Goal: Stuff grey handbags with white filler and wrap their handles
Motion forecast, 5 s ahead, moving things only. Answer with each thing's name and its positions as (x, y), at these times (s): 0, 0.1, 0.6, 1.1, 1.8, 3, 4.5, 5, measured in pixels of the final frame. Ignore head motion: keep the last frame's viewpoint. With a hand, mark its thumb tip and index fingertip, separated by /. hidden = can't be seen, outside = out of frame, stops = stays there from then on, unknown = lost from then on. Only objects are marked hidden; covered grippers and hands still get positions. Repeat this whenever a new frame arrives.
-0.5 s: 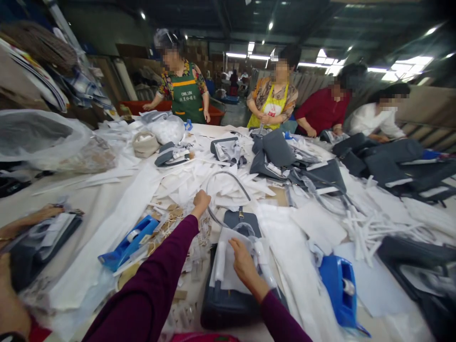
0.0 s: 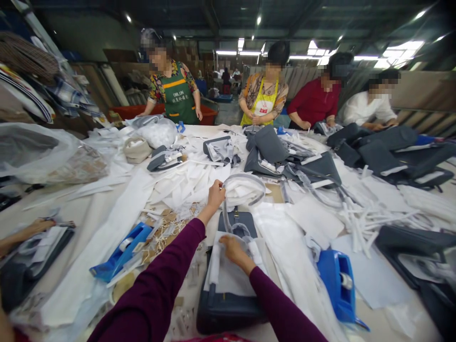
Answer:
grey strap in clear plastic sleeve: (241, 177) (241, 178) (245, 188) (241, 188) (222, 305) (234, 293) (242, 254) (253, 253)
left hand: (223, 190)/(224, 186) (224, 189)/(224, 186) (238, 203)/(236, 196) (234, 214)/(228, 213) (221, 284)/(228, 283) (218, 296)/(216, 293) (227, 256)/(225, 250) (236, 262)/(232, 248)
right hand: (228, 249)/(219, 243) (231, 238)/(224, 233) (255, 178)/(251, 181) (239, 180)/(233, 169) (243, 218)/(237, 203) (231, 212)/(227, 215) (237, 261)/(230, 269) (246, 256)/(235, 247)

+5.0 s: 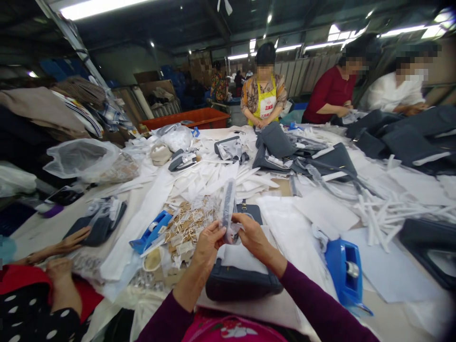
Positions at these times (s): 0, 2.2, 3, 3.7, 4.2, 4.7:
grey strap in clear plastic sleeve: (228, 207) (228, 223) (232, 222) (231, 234) (234, 232) (236, 233)
left hand: (229, 229)/(228, 221) (227, 224)/(234, 223) (234, 224)/(238, 227) (232, 221)/(238, 228) (235, 219)/(238, 227) (235, 220)/(239, 228)
right hand: (240, 229)/(231, 221) (227, 239)/(224, 232) unknown

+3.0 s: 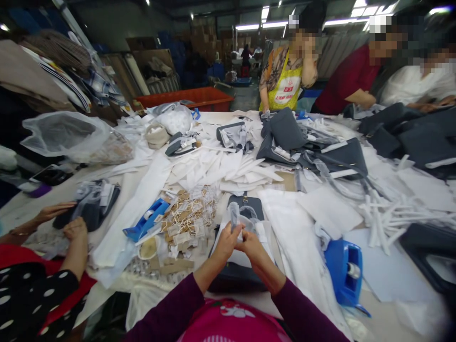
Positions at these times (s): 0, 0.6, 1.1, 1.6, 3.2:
grey strap in clear plastic sleeve: (235, 219) (233, 231) (236, 228) (237, 228) (226, 238)
left hand: (238, 222)/(242, 224) (234, 216)/(240, 224) (237, 214)/(240, 222) (237, 215)/(241, 223) (228, 229)/(232, 232)

